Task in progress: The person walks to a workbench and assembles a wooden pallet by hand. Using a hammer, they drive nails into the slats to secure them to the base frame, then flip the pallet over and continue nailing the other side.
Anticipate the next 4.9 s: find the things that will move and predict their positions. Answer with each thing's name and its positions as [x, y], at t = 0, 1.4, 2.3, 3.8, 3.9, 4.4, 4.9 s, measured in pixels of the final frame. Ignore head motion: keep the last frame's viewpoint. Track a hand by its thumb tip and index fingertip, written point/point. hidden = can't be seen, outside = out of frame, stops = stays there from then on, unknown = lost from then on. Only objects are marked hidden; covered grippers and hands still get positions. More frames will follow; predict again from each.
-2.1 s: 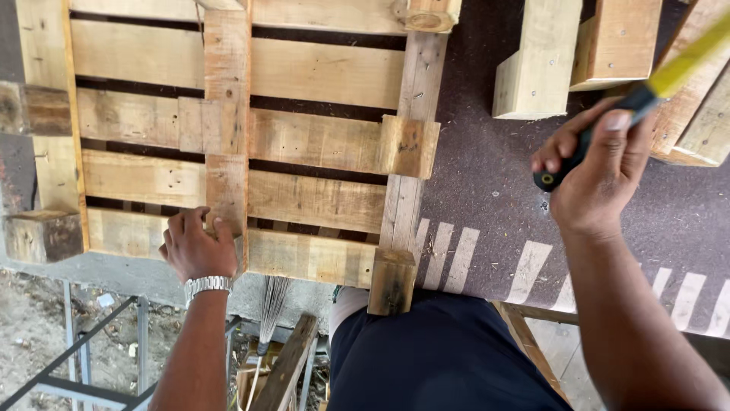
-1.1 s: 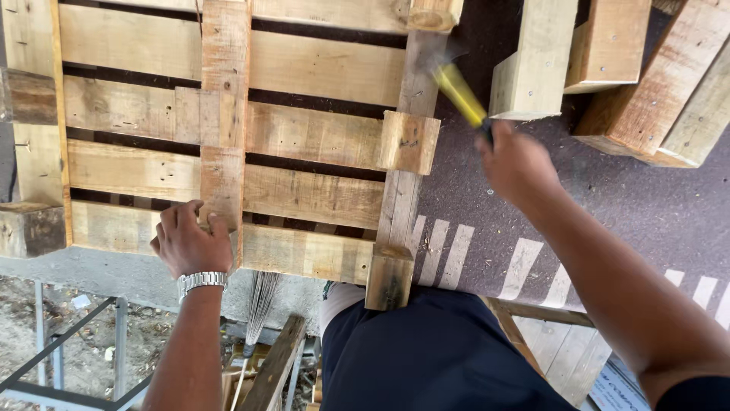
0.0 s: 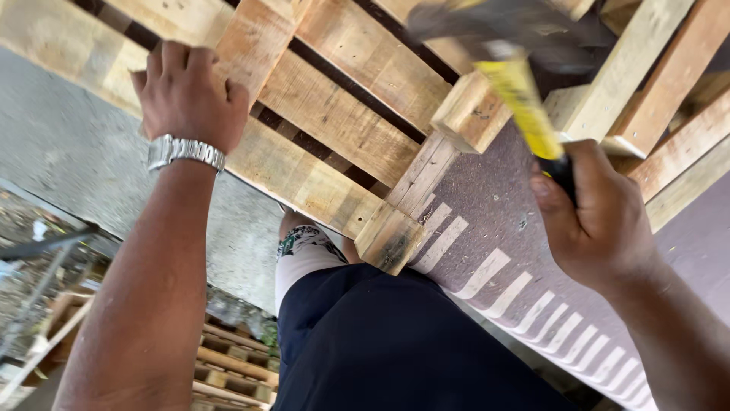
claw hammer with yellow and black handle: [534, 123] [616, 176] [514, 183] [501, 237] [464, 231] [475, 211] [392, 64]
right hand: [529, 189]/[539, 182] [550, 226]/[553, 223] [549, 224]/[564, 210] [484, 244]/[490, 244] [475, 252]/[485, 252] [480, 241]/[490, 240] [391, 131]/[389, 139]

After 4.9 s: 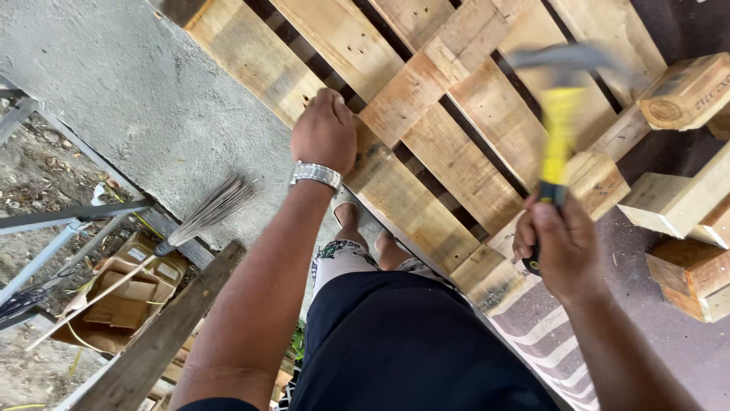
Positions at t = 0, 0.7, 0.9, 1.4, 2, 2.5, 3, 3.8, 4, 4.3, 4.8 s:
claw hammer with yellow and black handle: [555, 154] [454, 178] [481, 156] [483, 165] [664, 156] [488, 81] [518, 110] [477, 160] [487, 155] [582, 82] [583, 74]
left hand: [339, 99]/[336, 102] [340, 102]/[343, 103] [341, 104]/[344, 106] [340, 101]/[344, 105] [338, 101]/[342, 104] [342, 103]/[344, 98] [344, 107]/[343, 97] [339, 112]/[344, 106] [337, 111]/[342, 101] [330, 113]/[337, 108] [319, 115]/[328, 112]
right hand: [542, 209]/[532, 213] [475, 199]/[471, 203] [477, 207]/[475, 211] [462, 204]/[470, 204] [586, 162]/[568, 176] [507, 128]/[510, 124] [535, 149]/[553, 135] [481, 184]/[497, 183] [498, 193]/[504, 196] [565, 123]/[557, 139] [563, 117]/[551, 119]

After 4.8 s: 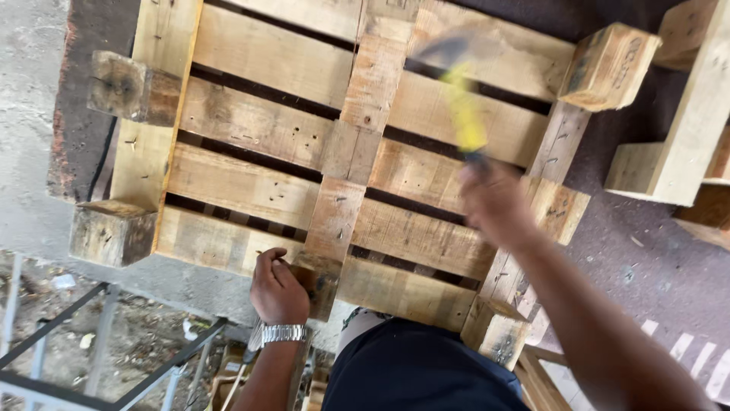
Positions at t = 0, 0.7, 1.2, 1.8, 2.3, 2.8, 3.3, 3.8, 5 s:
claw hammer with yellow and black handle: [468, 126] [431, 150] [431, 143] [393, 130] [461, 19] [506, 16] [455, 51] [432, 116] [217, 178]
left hand: [273, 262]/[282, 251] [273, 257]/[279, 248] [271, 258]/[278, 248] [270, 255]/[278, 246] [273, 254]/[280, 246] [274, 256]/[282, 246] [275, 250]/[281, 241] [276, 242]/[278, 233] [70, 176]/[90, 182]
right hand: [470, 171]/[463, 173] [452, 160]/[453, 166] [441, 175]/[454, 168] [407, 149]/[404, 148] [425, 38]/[442, 33] [463, 65]/[472, 39] [453, 88]/[471, 81] [429, 145]/[441, 155] [234, 210]/[246, 206]

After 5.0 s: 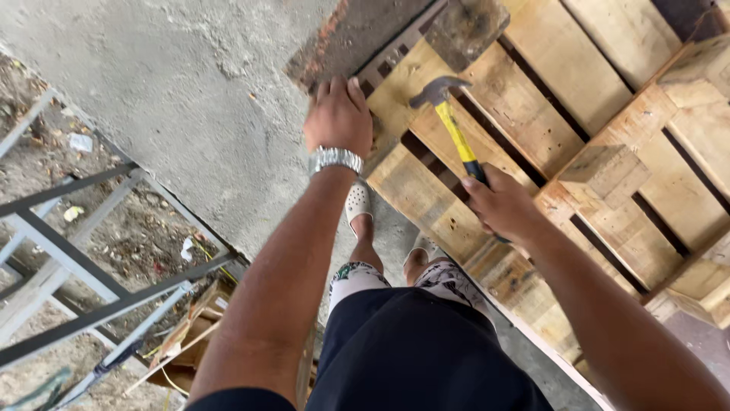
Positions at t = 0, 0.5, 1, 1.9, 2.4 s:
claw hammer with yellow and black handle: [462, 148] [453, 169] [456, 144] outside [554, 67]
right hand: [469, 185]/[468, 184] [468, 188]/[470, 195] [471, 171]/[479, 168] [504, 44]/[522, 56] [532, 109]/[537, 103]

